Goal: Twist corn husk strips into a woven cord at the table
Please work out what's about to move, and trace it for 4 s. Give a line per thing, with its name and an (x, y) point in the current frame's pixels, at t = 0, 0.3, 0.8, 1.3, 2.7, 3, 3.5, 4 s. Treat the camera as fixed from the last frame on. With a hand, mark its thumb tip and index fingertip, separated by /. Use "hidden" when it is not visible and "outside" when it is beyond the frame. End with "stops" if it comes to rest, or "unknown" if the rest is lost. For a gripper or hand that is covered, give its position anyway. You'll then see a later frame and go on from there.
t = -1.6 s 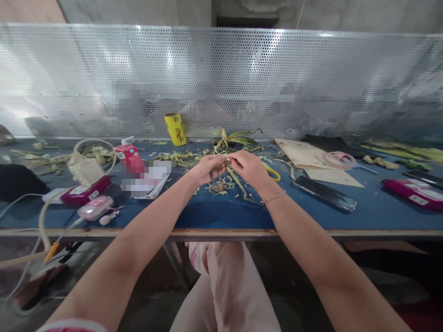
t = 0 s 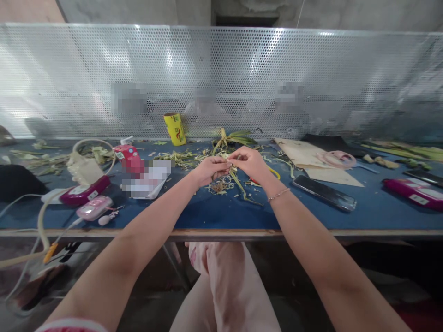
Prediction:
left hand: (232, 165)/(229, 167) (231, 163)/(229, 164) (224, 158)/(223, 158) (219, 156)/(219, 155) (225, 159)/(223, 160) (227, 160)/(224, 160) (228, 157)/(224, 159) (229, 160)/(227, 161)

